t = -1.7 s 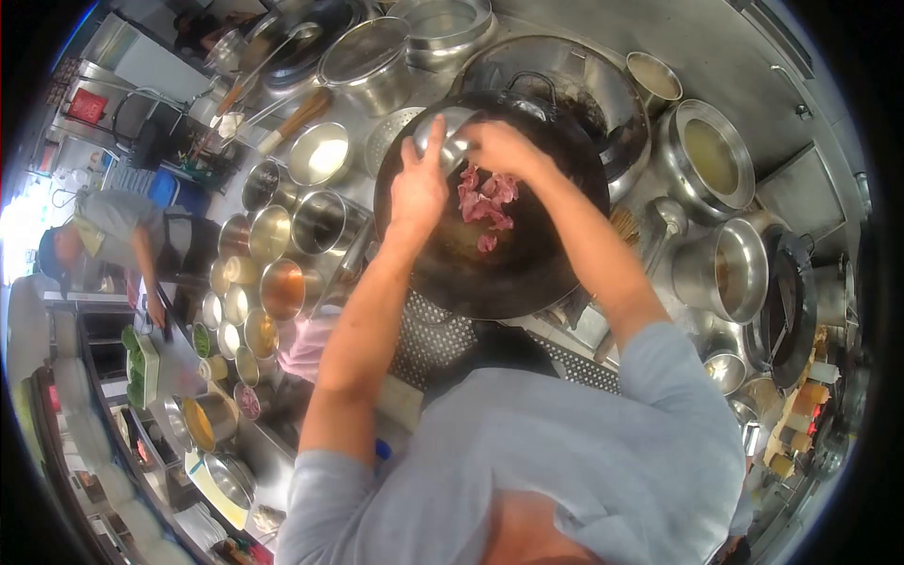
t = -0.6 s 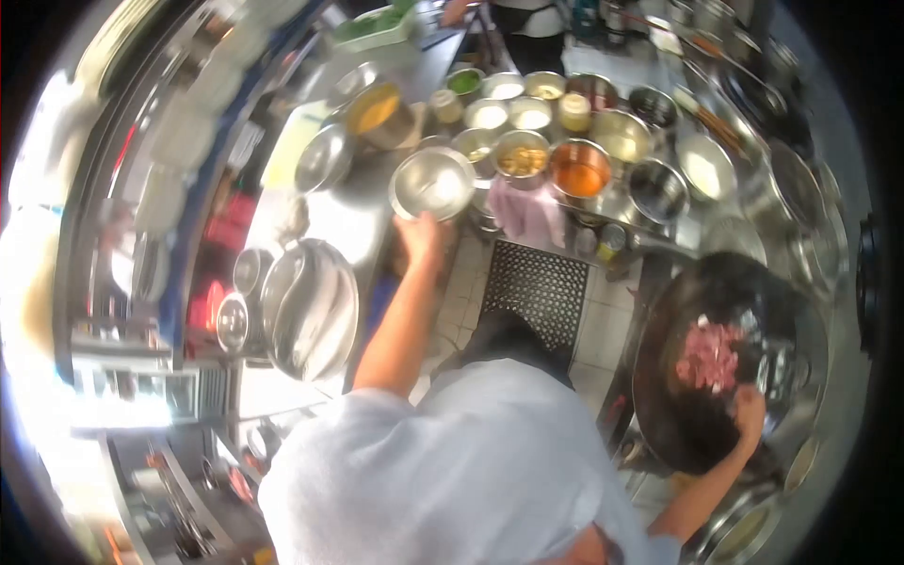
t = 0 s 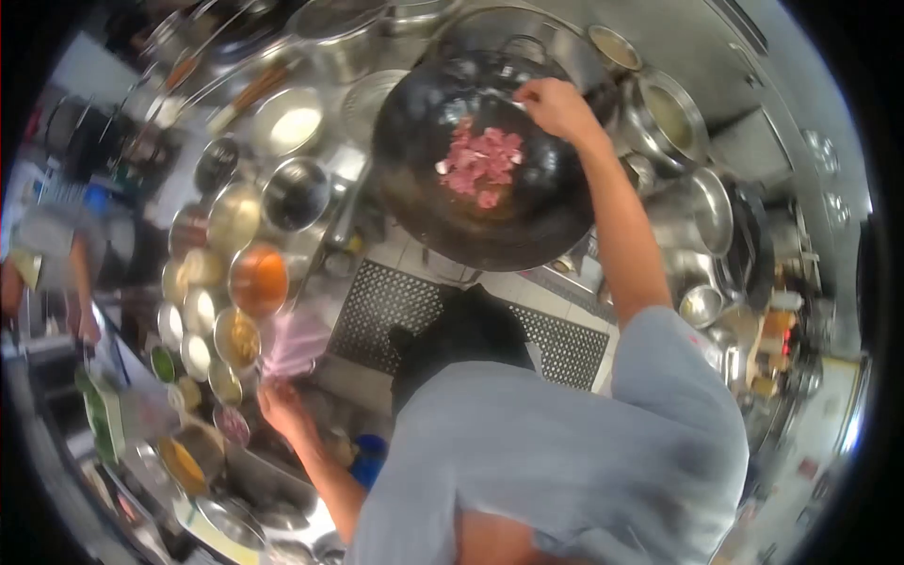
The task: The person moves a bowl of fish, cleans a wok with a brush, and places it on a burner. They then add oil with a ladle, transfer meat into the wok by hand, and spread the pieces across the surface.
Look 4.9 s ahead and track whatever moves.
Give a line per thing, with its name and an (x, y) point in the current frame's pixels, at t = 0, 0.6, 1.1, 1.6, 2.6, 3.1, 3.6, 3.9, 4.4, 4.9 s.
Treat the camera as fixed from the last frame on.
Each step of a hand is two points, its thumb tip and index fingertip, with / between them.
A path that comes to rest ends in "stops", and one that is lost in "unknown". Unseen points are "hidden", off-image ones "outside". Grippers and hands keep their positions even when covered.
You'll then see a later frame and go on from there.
left hand: (267, 380)/(271, 374) (472, 136)/(470, 125) (510, 102)/(511, 99) (490, 90)/(488, 91) (509, 121)/(514, 118) (490, 101)/(486, 101) (507, 116)/(510, 114) (513, 112)/(512, 112) (508, 134)/(515, 117) (525, 120)/(523, 118)
right hand: (530, 101)/(520, 97) (496, 130)/(496, 126) (513, 96)/(518, 106) (505, 98)/(504, 103) (519, 116)/(516, 118) (517, 115)/(524, 112) (523, 134)/(523, 133) (521, 146)/(521, 142) (530, 142)/(526, 138) (540, 122)/(543, 118)

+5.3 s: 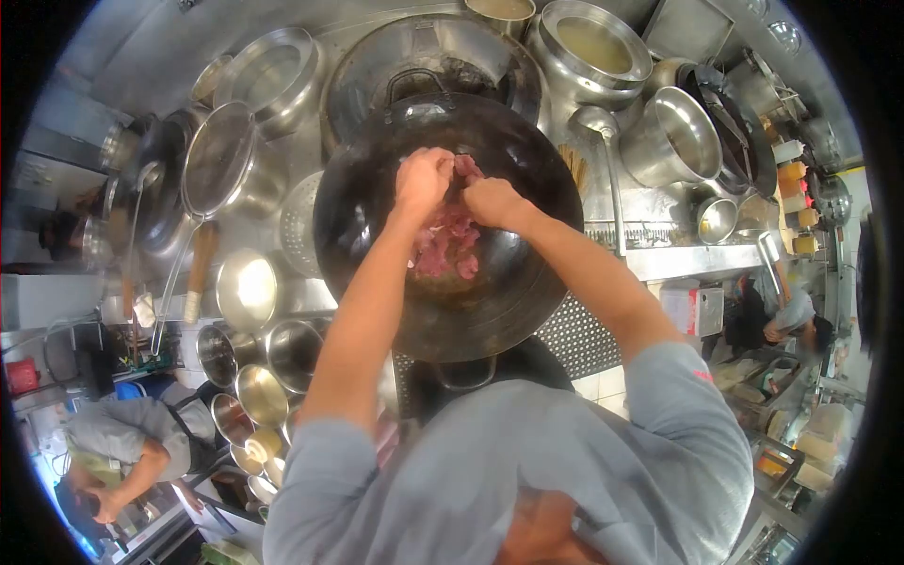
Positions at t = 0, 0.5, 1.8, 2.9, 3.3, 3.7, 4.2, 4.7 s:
raw meat slices: (446, 237) (449, 237) (444, 237) (444, 216) (444, 218) (444, 231) (445, 235) (439, 237)
left hand: (448, 162)/(447, 156) (464, 184)/(462, 175) (459, 174)/(461, 165) (476, 203)/(473, 198) (472, 195)/(467, 194) (430, 201)/(423, 202) (426, 241)/(422, 224) (406, 204)/(407, 199)
right hand: (470, 210)/(472, 202) (486, 171)/(485, 170) (475, 200)/(476, 185) (494, 175)/(495, 171) (489, 189)/(487, 185) (472, 208)/(469, 203) (466, 213)/(463, 200) (429, 192)/(430, 188)

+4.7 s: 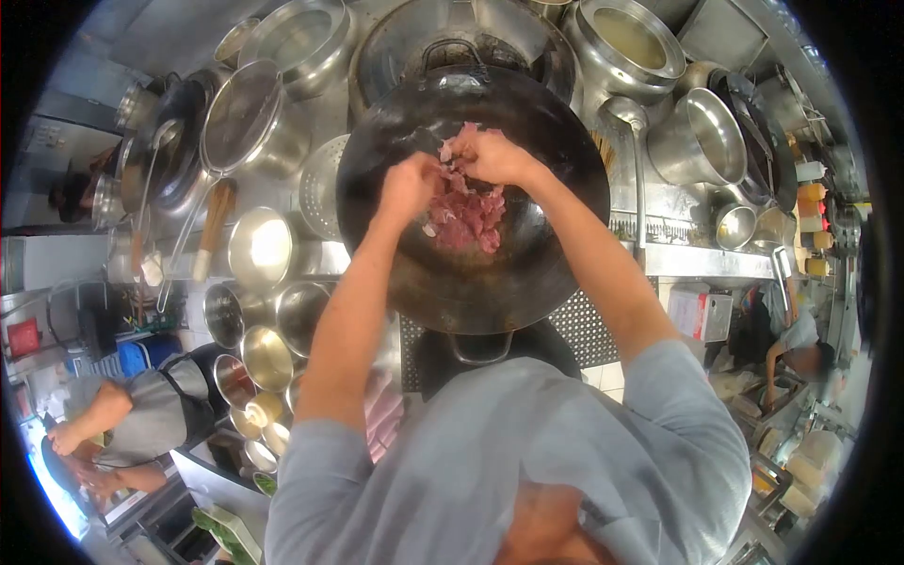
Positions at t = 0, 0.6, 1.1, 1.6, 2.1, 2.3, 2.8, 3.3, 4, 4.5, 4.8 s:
raw meat slices: (465, 208) (465, 206) (465, 208) (465, 202) (467, 196) (469, 195) (470, 180) (468, 196) (467, 199) (466, 199) (464, 206)
left hand: (434, 172)/(435, 167) (407, 156)/(408, 145) (428, 182)/(432, 168) (428, 174)/(416, 168) (453, 196)/(453, 190) (461, 216)/(455, 206) (477, 203)/(469, 197) (443, 168)/(437, 156) (443, 172)/(440, 167) (454, 165)/(451, 167) (442, 157)/(439, 155)
right hand: (458, 161)/(459, 158) (432, 136)/(428, 132) (472, 185)/(455, 165) (475, 172)/(473, 165) (488, 210)/(487, 200) (502, 205)/(498, 197) (522, 197)/(518, 189) (519, 189)/(529, 175) (516, 187)/(513, 172) (470, 178)/(463, 173) (459, 178)/(465, 172)

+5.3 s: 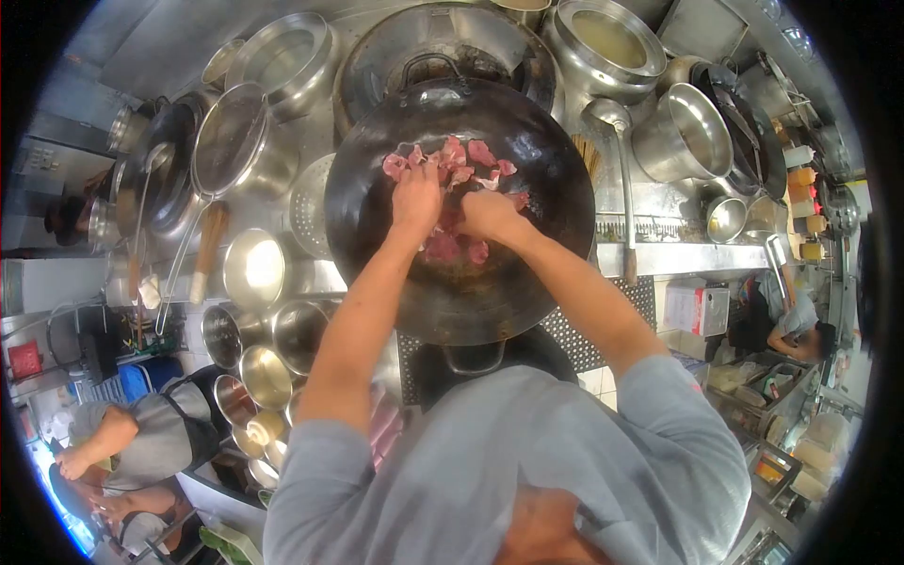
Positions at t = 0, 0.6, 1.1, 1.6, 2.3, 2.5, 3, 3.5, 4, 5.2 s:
raw meat slices: (451, 205) (450, 207) (452, 208) (451, 210) (442, 211) (440, 197) (443, 207) (438, 200) (422, 216) (441, 192)
left hand: (438, 187)/(435, 169) (429, 178)/(424, 174) (454, 184)/(454, 174) (442, 171)/(438, 172) (344, 201)/(333, 198) (327, 209)/(325, 206) (403, 226)/(402, 223) (405, 224)/(400, 217) (438, 195)/(435, 198) (449, 225)/(453, 211)
right hand: (469, 223)/(471, 214) (473, 209)/(474, 207) (465, 180)/(467, 181) (453, 176)/(447, 174) (394, 186)/(396, 185) (374, 196)/(374, 191) (404, 188)/(392, 179) (451, 221)/(457, 210) (438, 201)/(438, 198) (483, 197)/(468, 192)

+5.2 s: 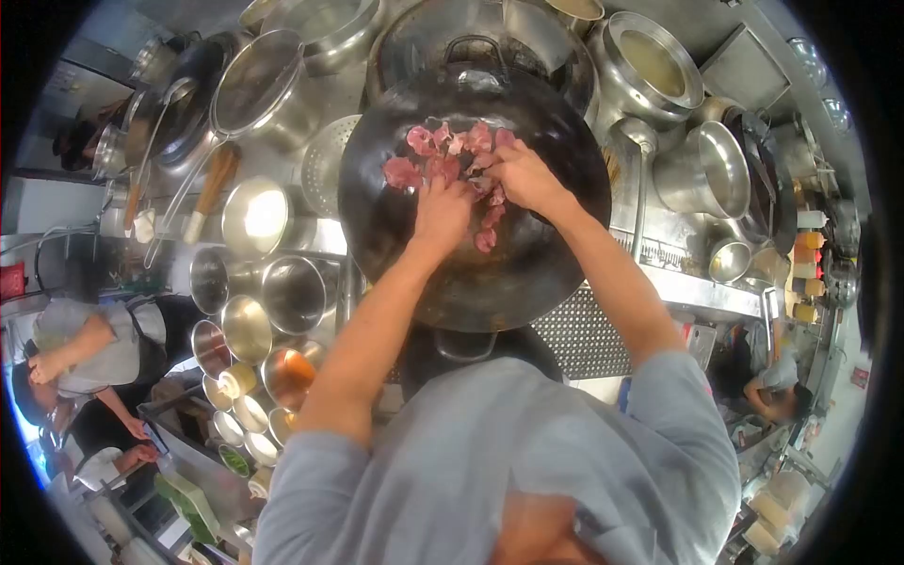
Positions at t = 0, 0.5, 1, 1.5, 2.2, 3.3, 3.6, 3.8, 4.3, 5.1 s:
left hand: (463, 207)/(468, 195) (458, 204)/(461, 195) (493, 219)/(481, 219) (477, 194)/(471, 188) (442, 236)/(442, 233) (408, 204)/(407, 200) (439, 201)/(437, 191) (452, 197)/(449, 195) (433, 208)/(421, 208) (408, 198)/(410, 196)
right hand: (501, 186)/(487, 179) (505, 186)/(492, 181) (507, 193)/(505, 183) (494, 197)/(488, 189) (496, 214)/(495, 212) (457, 207)/(462, 203) (452, 195)/(450, 193) (453, 187)/(451, 186) (467, 196)/(469, 192) (445, 212)/(443, 208)

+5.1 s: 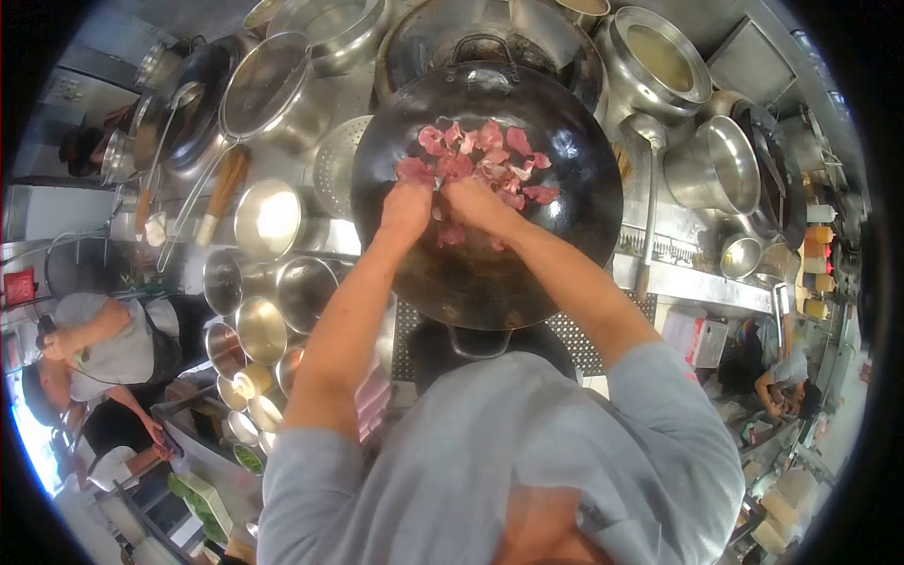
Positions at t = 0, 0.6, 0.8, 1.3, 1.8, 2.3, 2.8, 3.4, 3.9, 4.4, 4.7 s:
left hand: (421, 197)/(423, 195) (435, 193)/(435, 191) (435, 186)/(436, 184) (418, 178)/(415, 177) (426, 199)/(422, 199) (423, 190)/(412, 184) (422, 194)/(420, 190) (416, 189)/(411, 182) (476, 219)/(476, 212) (476, 234)/(476, 229) (472, 222)/(472, 213)
right hand: (459, 211)/(456, 206) (434, 203)/(443, 198) (439, 201)/(449, 205) (458, 234)/(457, 231) (463, 222)/(463, 215) (435, 201)/(436, 203) (506, 241)/(507, 238) (497, 216)/(501, 211) (500, 209)/(496, 205) (504, 229)/(501, 225) (496, 220)/(491, 212)

